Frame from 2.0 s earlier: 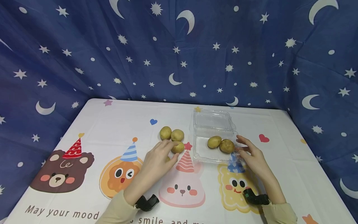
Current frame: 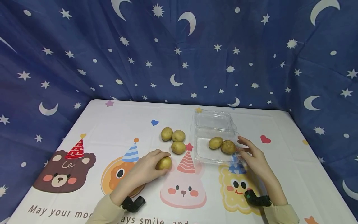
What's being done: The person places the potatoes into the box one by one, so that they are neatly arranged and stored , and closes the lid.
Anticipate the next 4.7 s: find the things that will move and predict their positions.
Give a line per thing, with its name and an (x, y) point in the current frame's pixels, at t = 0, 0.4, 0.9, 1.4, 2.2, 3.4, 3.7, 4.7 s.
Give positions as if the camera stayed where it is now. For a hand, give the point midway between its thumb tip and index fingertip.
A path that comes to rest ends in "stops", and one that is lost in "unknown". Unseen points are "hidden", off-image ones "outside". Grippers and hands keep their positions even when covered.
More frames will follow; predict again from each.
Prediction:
yellow potato: (164, 164) (164, 164) (163, 164) (164, 164) (164, 165) (168, 155) (171, 153) (179, 146)
left hand: (169, 163) (167, 164) (167, 164) (167, 165) (168, 165) (172, 156) (174, 153) (182, 147)

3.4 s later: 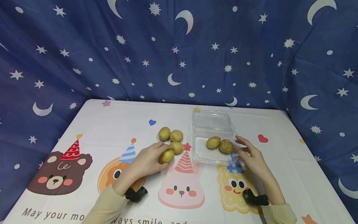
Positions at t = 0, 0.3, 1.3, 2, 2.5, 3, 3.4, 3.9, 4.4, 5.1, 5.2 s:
yellow potato: (166, 156) (168, 154) (177, 147) (189, 141) (197, 138) (203, 136) (204, 134) (204, 135) (204, 139) (203, 142) (203, 142)
left hand: (170, 156) (171, 153) (179, 147) (192, 142) (199, 139) (205, 136) (206, 134) (206, 135) (205, 139) (205, 142) (205, 142)

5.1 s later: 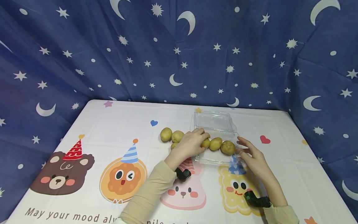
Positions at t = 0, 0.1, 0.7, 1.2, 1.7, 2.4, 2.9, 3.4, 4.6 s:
left hand: (207, 142) (207, 142) (205, 140) (206, 140) (206, 138) (203, 140) (197, 140) (189, 141) (173, 145)

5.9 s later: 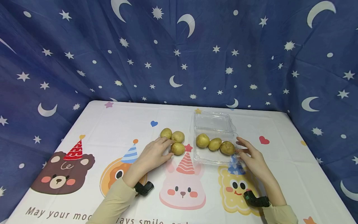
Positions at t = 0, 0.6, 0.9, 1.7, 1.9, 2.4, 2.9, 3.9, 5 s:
yellow potato: (178, 149) (178, 149) (177, 149) (178, 150) (178, 150) (178, 150) (176, 149) (184, 147) (205, 149)
left hand: (173, 148) (176, 148) (176, 149) (178, 150) (179, 150) (178, 151) (177, 149) (184, 149) (204, 150)

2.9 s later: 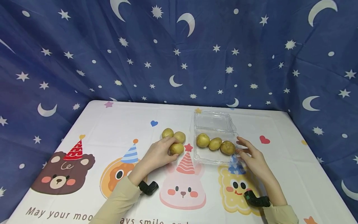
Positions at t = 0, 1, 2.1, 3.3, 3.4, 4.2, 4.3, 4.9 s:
yellow potato: (176, 149) (184, 147) (205, 149) (222, 151) (223, 151) (226, 153) (227, 153) (229, 157)
left hand: (178, 149) (184, 149) (205, 149) (222, 152) (222, 152) (227, 154) stops

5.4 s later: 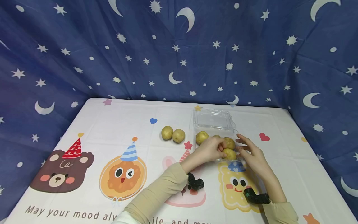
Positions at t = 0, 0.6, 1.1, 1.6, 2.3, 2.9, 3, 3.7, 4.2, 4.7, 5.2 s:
left hand: (225, 153) (226, 150) (226, 146) (222, 143) (208, 141) (192, 137) (190, 137) (175, 128) (168, 124) (165, 125) (167, 129)

